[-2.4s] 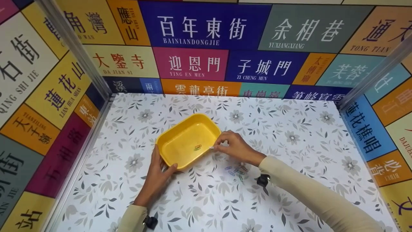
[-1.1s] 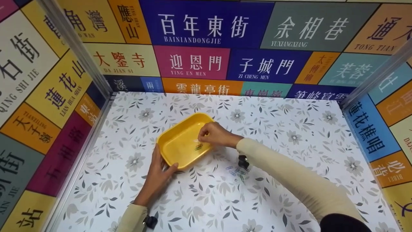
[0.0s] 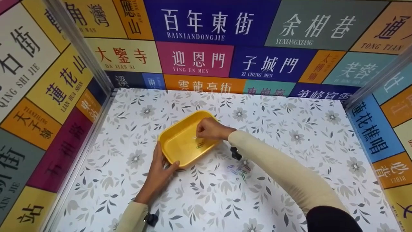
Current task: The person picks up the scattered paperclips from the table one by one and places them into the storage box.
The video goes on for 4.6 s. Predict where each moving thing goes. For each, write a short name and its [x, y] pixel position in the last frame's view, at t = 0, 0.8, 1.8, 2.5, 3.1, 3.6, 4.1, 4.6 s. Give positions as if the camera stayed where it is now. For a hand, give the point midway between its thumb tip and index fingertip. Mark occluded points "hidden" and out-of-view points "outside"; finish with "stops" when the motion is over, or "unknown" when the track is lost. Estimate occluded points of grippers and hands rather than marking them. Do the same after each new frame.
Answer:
right hand: [201, 134] [196, 137] [203, 139] [219, 142] [233, 149] [242, 156] [248, 162] [251, 165]

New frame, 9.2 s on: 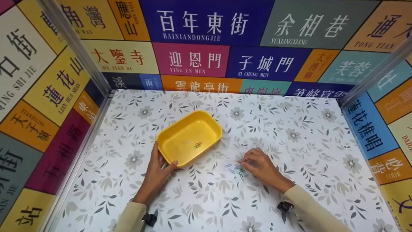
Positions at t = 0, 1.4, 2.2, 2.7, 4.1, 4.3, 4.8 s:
red paperclip: [238, 161] [234, 155] [230, 153] [228, 151] [217, 145] [216, 145] [213, 144]
right hand: [245, 161] [241, 154] [237, 152] [234, 150] [223, 145] [222, 144] [220, 142]

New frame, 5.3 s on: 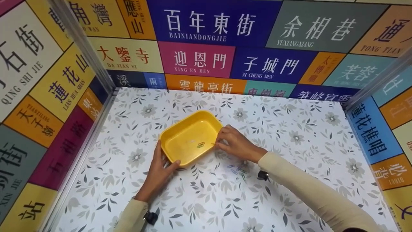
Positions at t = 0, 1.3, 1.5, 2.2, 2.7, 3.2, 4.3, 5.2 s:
red paperclip: [212, 144] [205, 138] [203, 138] [201, 138] stops
right hand: [219, 143] [212, 136] [210, 136] [208, 136] [205, 135] [202, 134] [211, 134] [227, 149]

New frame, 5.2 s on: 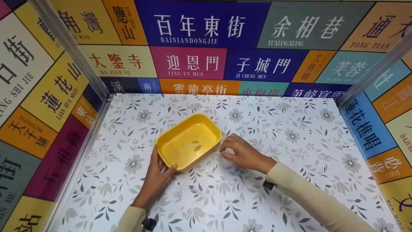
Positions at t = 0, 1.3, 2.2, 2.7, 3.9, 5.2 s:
right hand: [224, 151] [245, 159] [247, 163] [248, 164] [249, 168] [248, 171]

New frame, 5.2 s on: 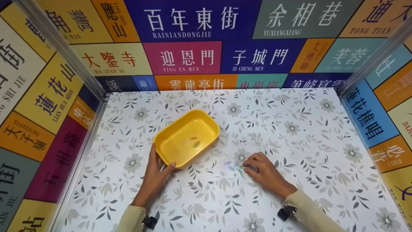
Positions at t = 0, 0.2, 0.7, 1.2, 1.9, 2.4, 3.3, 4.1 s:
green paperclip: [240, 167] [240, 166] [240, 166] [240, 167] [239, 167] [239, 165] [240, 160] [234, 154]
right hand: [247, 165] [247, 166] [246, 165] [246, 167] [247, 165] [247, 163] [247, 159] [241, 153]

